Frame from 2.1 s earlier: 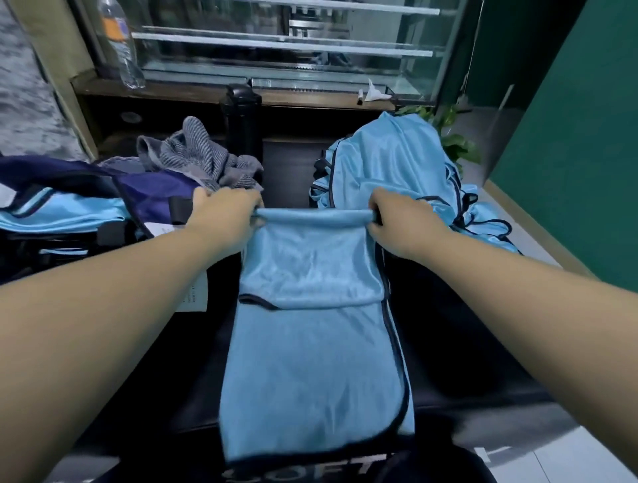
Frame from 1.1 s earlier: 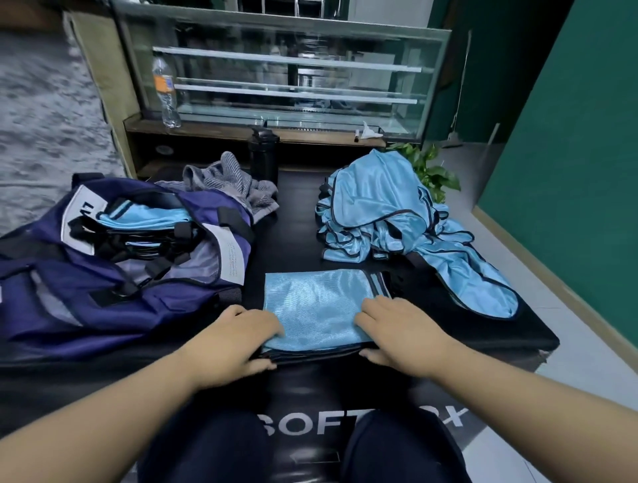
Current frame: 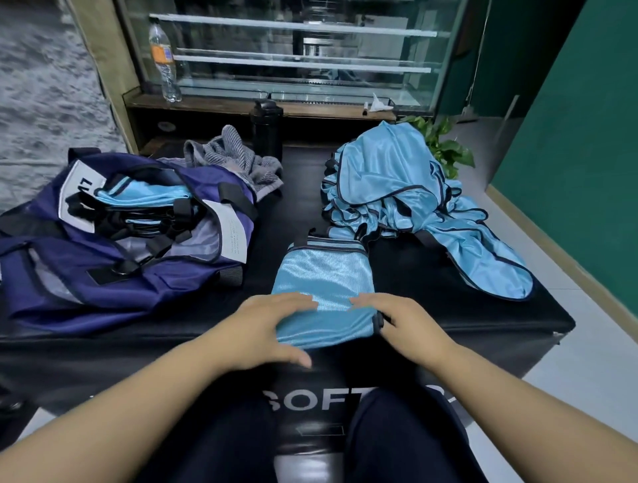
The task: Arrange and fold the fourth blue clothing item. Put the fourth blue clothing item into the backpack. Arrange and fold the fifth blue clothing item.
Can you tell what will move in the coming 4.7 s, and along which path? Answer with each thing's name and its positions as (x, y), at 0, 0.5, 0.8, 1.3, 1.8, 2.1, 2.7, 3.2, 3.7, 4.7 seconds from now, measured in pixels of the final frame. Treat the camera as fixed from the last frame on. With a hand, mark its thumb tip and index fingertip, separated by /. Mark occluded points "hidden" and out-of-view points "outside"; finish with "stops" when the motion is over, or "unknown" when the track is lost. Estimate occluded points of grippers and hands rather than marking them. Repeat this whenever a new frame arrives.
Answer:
light blue sports bib with black trim: (325, 291) (322, 276) (322, 275) (327, 295) (318, 335) (246, 341) (198, 221) (161, 170) (172, 187) (147, 188)
left hand: (315, 363)/(319, 302) (284, 268)/(287, 275) (279, 257)/(276, 272) (300, 271)/(270, 282) (297, 297)/(275, 305) (266, 281)/(243, 266) (159, 244)/(153, 236) (93, 152)/(97, 146) (163, 178)/(183, 175) (200, 178)/(201, 163)
right hand: (375, 315)/(350, 306) (360, 265)/(370, 294) (361, 255)/(365, 282) (367, 287)/(368, 300) (330, 303)/(337, 246) (250, 291)/(254, 263) (231, 195)/(225, 205) (179, 175)/(182, 178) (208, 217)/(209, 211) (224, 194)/(225, 191)

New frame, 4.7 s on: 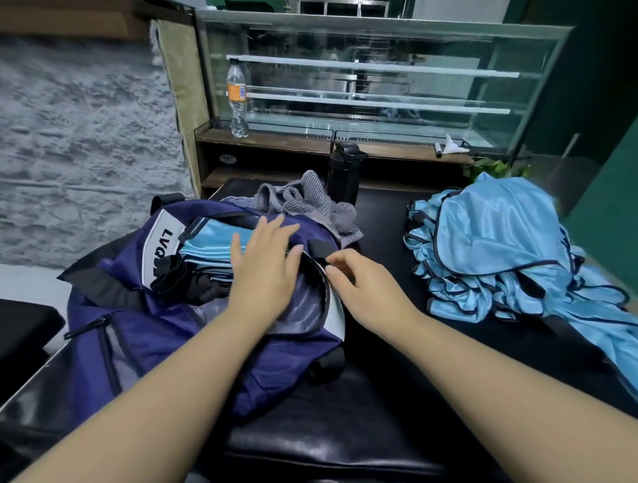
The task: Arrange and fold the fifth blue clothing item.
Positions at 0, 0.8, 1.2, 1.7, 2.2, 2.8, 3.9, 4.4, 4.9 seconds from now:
light blue sports bib with black trim: (496, 227) (496, 227) (496, 227) (506, 239) (514, 273) (555, 346) (468, 438) (491, 447) (475, 425)
left hand: (297, 242)/(296, 222) (397, 336)/(391, 301) (398, 337)/(390, 305) (402, 337)/(390, 306) (417, 351)/(412, 311) (444, 430)/(438, 406) (376, 389)/(385, 386) (439, 466)/(482, 474) (438, 445)/(419, 434)
right hand: (326, 266)/(322, 259) (535, 322)/(557, 303) (531, 285)/(565, 260) (530, 299)/(529, 296) (493, 354)/(511, 345) (548, 457)/(518, 417) (553, 482)/(556, 428) (538, 456)/(551, 399) (508, 462)/(528, 410)

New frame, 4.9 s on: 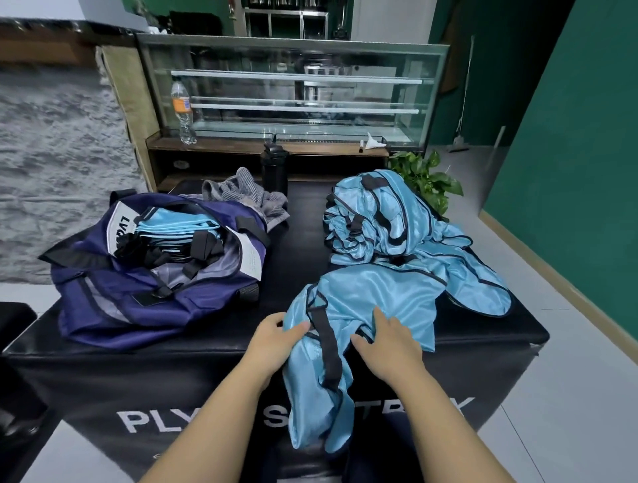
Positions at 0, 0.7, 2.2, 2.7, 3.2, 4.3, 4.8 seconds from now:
light blue sports bib with black trim: (344, 319) (309, 356) (343, 362) (320, 356) (328, 392) (307, 417) (306, 413)
left hand: (309, 324)/(304, 324) (307, 277)/(314, 280) (341, 269)/(322, 286) (268, 238)/(275, 242) (300, 301)/(314, 280) (292, 260)/(266, 293) (278, 255)/(250, 288)
right hand: (354, 330)/(376, 305) (304, 282)/(301, 299) (352, 272)/(372, 185) (331, 288)/(372, 198) (356, 267)/(349, 254) (294, 353)/(303, 348) (335, 331)/(328, 332)

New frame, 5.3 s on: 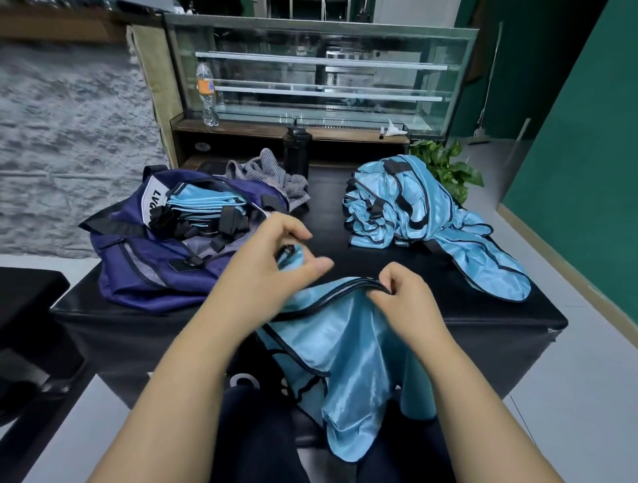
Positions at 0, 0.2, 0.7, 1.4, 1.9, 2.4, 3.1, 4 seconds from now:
light blue sports bib with black trim: (349, 349) (356, 359) (331, 335) (341, 360) (336, 345) (359, 356) (352, 348) (344, 353)
left hand: (341, 269)/(310, 242) (355, 302)/(363, 277) (286, 243)/(302, 240) (353, 283)/(369, 275) (353, 266)/(359, 265) (376, 281)/(373, 285) (346, 254)/(356, 258) (330, 262)/(345, 253)
right hand: (372, 294)/(388, 293) (349, 289)/(366, 286) (378, 286)/(386, 281) (370, 279)/(363, 266) (387, 247)/(364, 253) (398, 252)/(403, 235) (392, 279)/(393, 219) (391, 279)/(373, 251)

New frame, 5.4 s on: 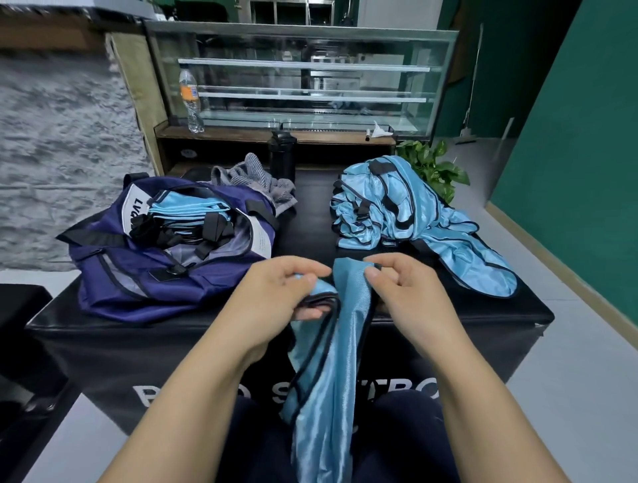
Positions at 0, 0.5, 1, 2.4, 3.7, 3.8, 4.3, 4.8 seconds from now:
light blue sports bib with black trim: (329, 368) (333, 367) (334, 372) (333, 317) (358, 311) (352, 302) (328, 252) (333, 265)
left hand: (312, 279)/(332, 275) (345, 282)/(347, 296) (346, 282)/(328, 291) (325, 193)/(318, 211) (297, 242)/(298, 233) (301, 245)/(286, 231) (277, 211)/(294, 203) (298, 230)/(307, 217)
right hand: (366, 267)/(359, 260) (353, 268)/(343, 265) (337, 286)/(336, 274) (324, 177)/(335, 199) (451, 73)/(439, 85) (428, 94)/(422, 105) (366, 112)/(366, 118) (360, 159)/(364, 166)

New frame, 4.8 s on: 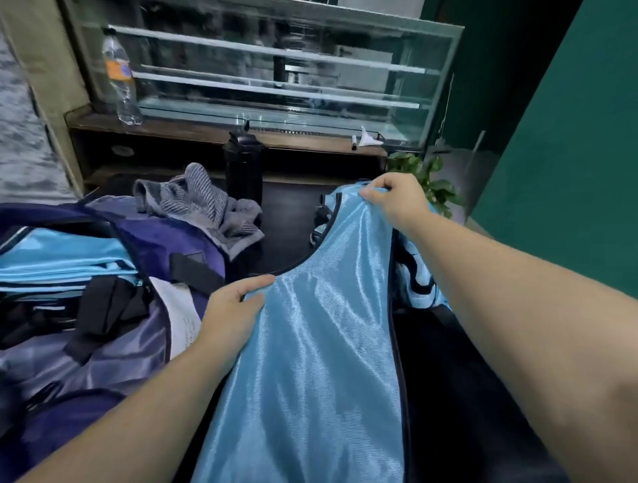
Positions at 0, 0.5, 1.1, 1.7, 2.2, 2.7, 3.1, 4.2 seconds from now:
light blue sports bib with black trim: (319, 359) (308, 380) (294, 410) (296, 417) (299, 422) (295, 420) (293, 435) (296, 432)
left hand: (262, 297)/(278, 280) (254, 313)/(271, 292) (254, 309)/(268, 292) stops
right hand: (360, 187)/(366, 195) (348, 210)/(355, 218) (323, 383)/(316, 361) (367, 415)/(364, 368) (425, 411)/(427, 398) (422, 408)/(415, 399) (408, 460)/(386, 408) (329, 382)/(333, 368)

